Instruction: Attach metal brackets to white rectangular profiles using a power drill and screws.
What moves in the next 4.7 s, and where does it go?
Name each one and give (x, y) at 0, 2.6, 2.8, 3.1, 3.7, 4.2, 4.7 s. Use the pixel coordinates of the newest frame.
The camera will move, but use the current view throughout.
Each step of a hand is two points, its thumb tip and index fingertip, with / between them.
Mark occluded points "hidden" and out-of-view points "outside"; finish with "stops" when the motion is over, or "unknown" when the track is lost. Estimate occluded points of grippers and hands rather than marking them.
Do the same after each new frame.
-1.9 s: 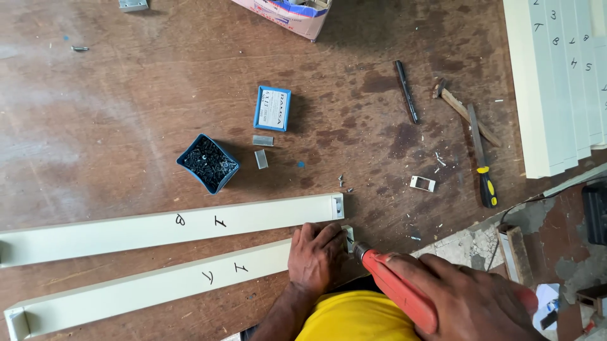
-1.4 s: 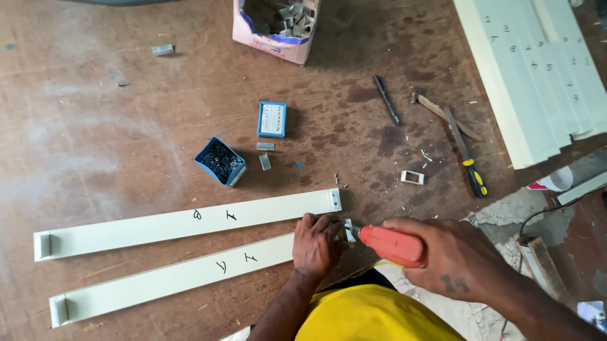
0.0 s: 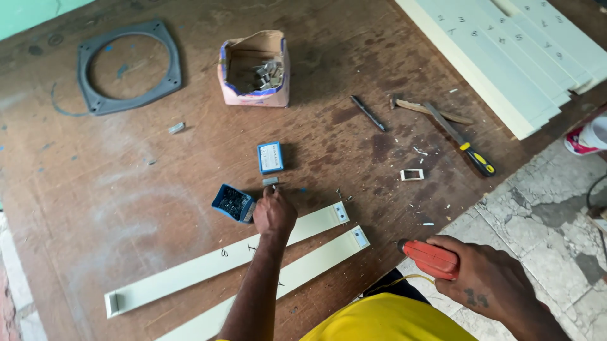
red power drill: (430, 259) hidden (430, 263) (477, 292) (442, 286) (437, 281) (429, 276)
white profile marked 1 T: (249, 299) (249, 299) (249, 299) (249, 299) (250, 314) stops
small metal bracket: (273, 191) (289, 197) stops
left hand: (282, 201)/(279, 196) (326, 241)/(329, 241) (314, 238)/(321, 242) (348, 237)/(353, 244) (370, 260)/(359, 235) stops

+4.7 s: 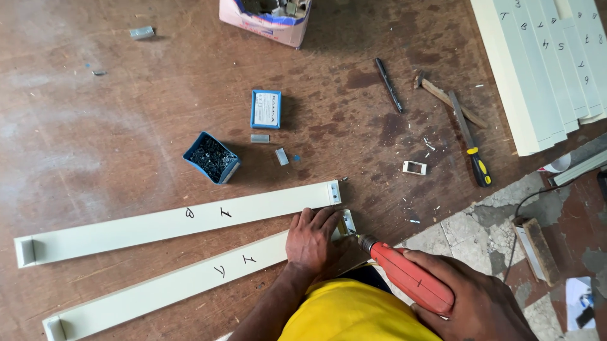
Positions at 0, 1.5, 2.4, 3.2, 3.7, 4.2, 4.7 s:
red power drill: (409, 277) (397, 270) (414, 205) (378, 178) (399, 181) stops
white profile marked 1 T: (203, 274) (203, 270) (248, 251) (187, 259) (195, 259) (154, 226) (175, 224)
left hand: (348, 238)/(338, 212) (346, 237)/(342, 214) (322, 248)/(318, 183) (288, 260)/(284, 218) (261, 246)/(260, 220) (235, 218)/(235, 199) (265, 221)/(269, 179)
right hand: (410, 303)/(409, 250) (407, 297)/(398, 241) (423, 220)/(421, 196) (375, 191)/(394, 173) (343, 210)/(348, 203) (327, 209)/(332, 196) (332, 210)/(321, 177)

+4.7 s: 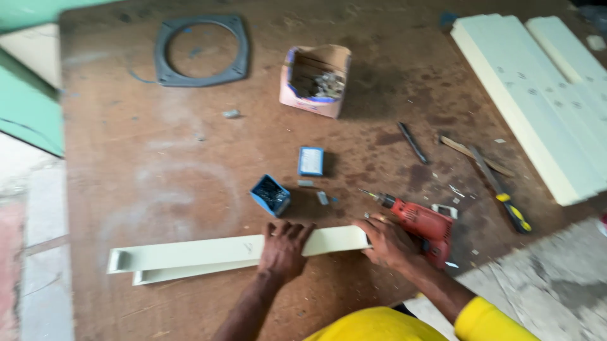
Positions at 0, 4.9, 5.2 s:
white profile marked 1 T: (239, 249) (158, 93) (158, 93)
white profile marked 2 T: (508, 102) hidden (271, 292)
left hand: (307, 256)/(311, 220) (372, 269)/(357, 252) (310, 300)/(312, 304)

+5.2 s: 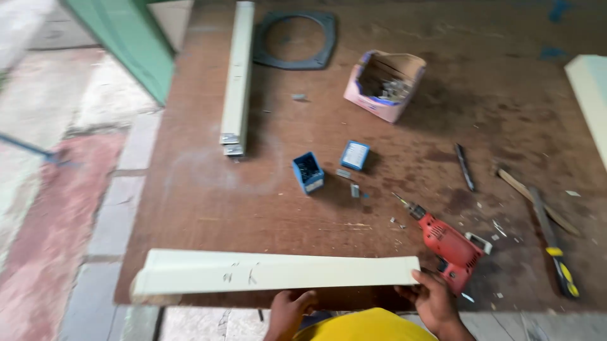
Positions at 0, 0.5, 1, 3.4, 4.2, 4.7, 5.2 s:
white profile marked 2 T: (280, 273) (246, 233) (245, 217) hidden hidden (232, 198) (232, 198)
white profile marked 2 B: (280, 265) (250, 257) (251, 249) hidden hidden (267, 235) (234, 225)
pink cardboard box: (384, 86) (384, 86) (384, 86) (391, 98) (388, 103) (382, 98) (382, 98)
handful of metal brackets: hidden hidden hidden (388, 97) (381, 108) (355, 168) (351, 170)
left hand: (311, 292)/(312, 297) (288, 268)/(289, 233) (294, 282)/(292, 229) unknown
right hand: (418, 273)/(411, 268) (398, 258)/(410, 264) (403, 263)/(409, 253) (384, 113)/(385, 92) (391, 120)/(385, 110) (366, 184)/(360, 168) (371, 207)/(373, 196)

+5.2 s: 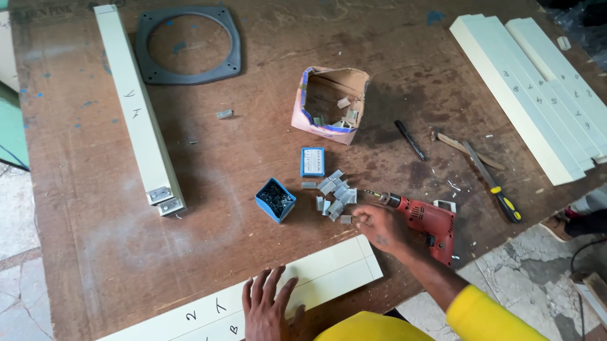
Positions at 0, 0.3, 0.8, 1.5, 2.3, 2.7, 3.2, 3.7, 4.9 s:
white profile marked 2 B: (242, 322) (242, 322) (242, 322) (242, 322) (239, 332) (230, 337) stops
small metal bracket: hidden hidden hidden (349, 207) (362, 249) stops
left hand: (298, 304)/(292, 275) (307, 314)/(292, 265) (310, 318)/(296, 267) (307, 320)/(292, 270) (310, 318)/(297, 286) (303, 310)/(296, 286) (300, 305)/(293, 288) (300, 304)/(293, 287) (310, 280)/(314, 266)
right hand: (357, 224)/(355, 212) (349, 219)/(350, 217) (361, 179)/(360, 176) (357, 209)/(356, 202) (369, 253)/(371, 252) (387, 225)/(388, 216) (381, 220)/(379, 210) (383, 235)/(380, 224) (427, 245)/(437, 229)

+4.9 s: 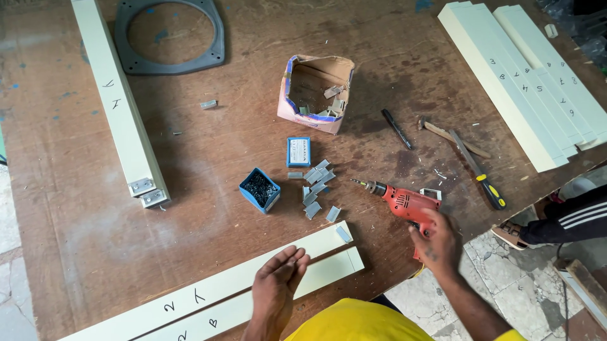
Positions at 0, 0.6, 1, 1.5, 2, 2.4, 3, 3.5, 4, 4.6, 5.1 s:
red power drill: (413, 207) (465, 215) (429, 270) (403, 286) (406, 289) (430, 270) (436, 275) (429, 272) (411, 268) (387, 262) (378, 257)
white profile marked 2 T: (207, 291) (207, 291) (207, 291) (207, 291) (207, 291) (207, 291) (180, 298) (175, 298) stops
small metal bracket: (342, 234) (342, 234) (342, 234) (342, 234) (342, 234) (342, 234) (328, 236) stops
small screw: hidden hidden hidden (310, 237) (316, 238) (343, 196) (348, 203) (342, 210) (337, 228) (326, 233) hidden
left hand: (291, 262)/(296, 249) (281, 254)/(283, 245) (299, 237)/(296, 231) (294, 231)/(295, 230) (302, 232)/(298, 229) (320, 249)/(303, 225) (333, 251)/(318, 226) stops
right hand: (409, 228)/(419, 212) (446, 257)/(455, 227) (444, 302)/(434, 250) (416, 317)/(411, 264) (422, 306)/(413, 266) (437, 304)/(439, 251) (442, 304)/(445, 256) (440, 302)/(440, 254) (428, 297)/(421, 247) (406, 291)/(398, 243) (397, 285)/(386, 236)

